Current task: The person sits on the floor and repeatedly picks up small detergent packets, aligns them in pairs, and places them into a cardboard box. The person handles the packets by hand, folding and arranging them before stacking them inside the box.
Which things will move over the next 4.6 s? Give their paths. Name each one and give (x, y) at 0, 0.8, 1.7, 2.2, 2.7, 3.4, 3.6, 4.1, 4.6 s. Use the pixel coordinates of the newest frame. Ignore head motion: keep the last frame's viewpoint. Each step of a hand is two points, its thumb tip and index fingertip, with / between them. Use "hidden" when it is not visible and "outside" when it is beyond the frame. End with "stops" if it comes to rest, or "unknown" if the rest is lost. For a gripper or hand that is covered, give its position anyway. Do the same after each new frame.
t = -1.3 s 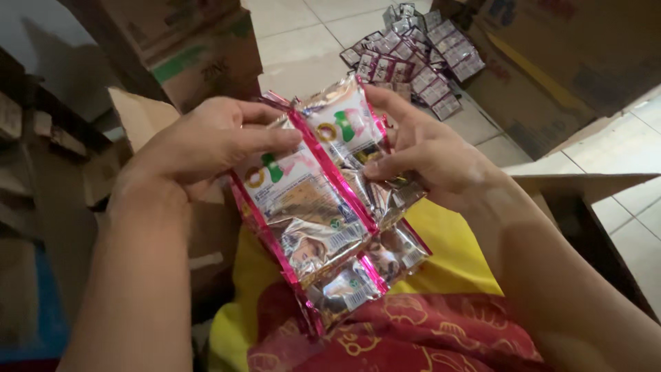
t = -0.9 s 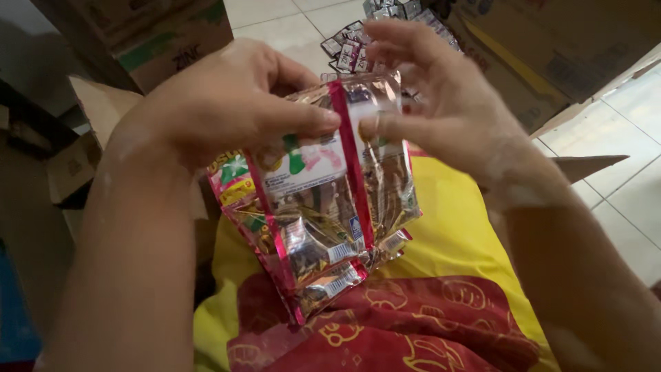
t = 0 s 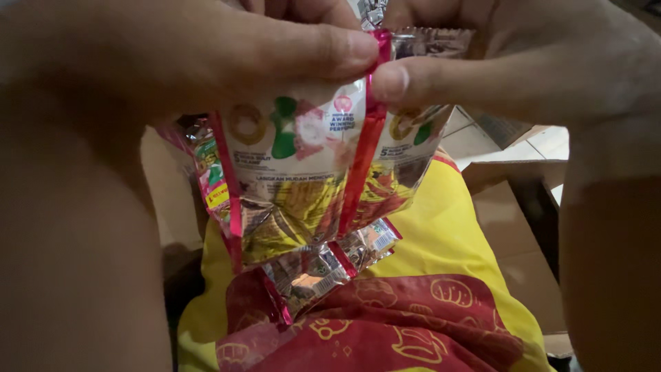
strip of silver and pink detergent packets: (315, 176) (324, 184) (326, 181) (322, 190) (321, 177) (323, 182) (321, 179) (319, 167) (322, 177)
left hand: (357, 61)/(343, 76) (345, 48)/(361, 65) (343, 97)/(358, 105) (330, 92)/(352, 96) (337, 107)/(335, 109) (311, 100)/(317, 110) (305, 93)/(315, 97) (325, 122)/(329, 65) (332, 132)/(340, 136)
right hand: (399, 92)/(367, 72) (367, 59)/(415, 69) (371, 114)/(376, 108) (345, 108)/(378, 119) (357, 145)/(348, 119) (325, 109)/(346, 112) (326, 122)/(347, 119) (346, 108)/(338, 93) (356, 135)/(353, 119)

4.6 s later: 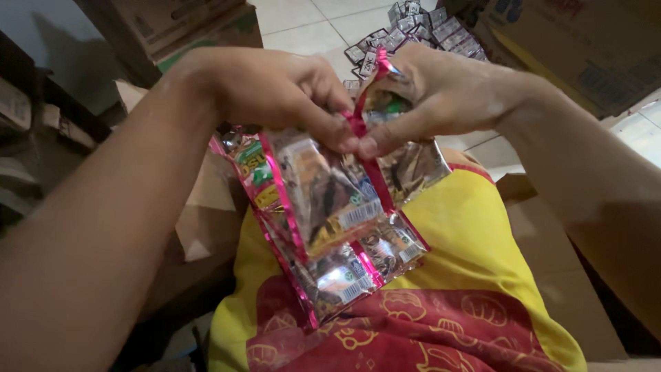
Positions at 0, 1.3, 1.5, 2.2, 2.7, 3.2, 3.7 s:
strip of silver and pink detergent packets: (339, 196) (331, 176) (332, 186) (334, 187) (335, 182) (331, 188) (326, 186)
left hand: (349, 155)/(356, 158) (343, 117)/(326, 129) (355, 135)/(335, 141) (345, 116)/(351, 128) (354, 148)/(351, 97) (361, 110)/(360, 117) (348, 86)/(362, 104)
right hand: (371, 157)/(369, 141) (361, 156)/(357, 17) (348, 174)/(348, 79) (371, 123)/(381, 112) (375, 81)/(381, 53) (353, 129)/(368, 113) (350, 99)/(374, 110)

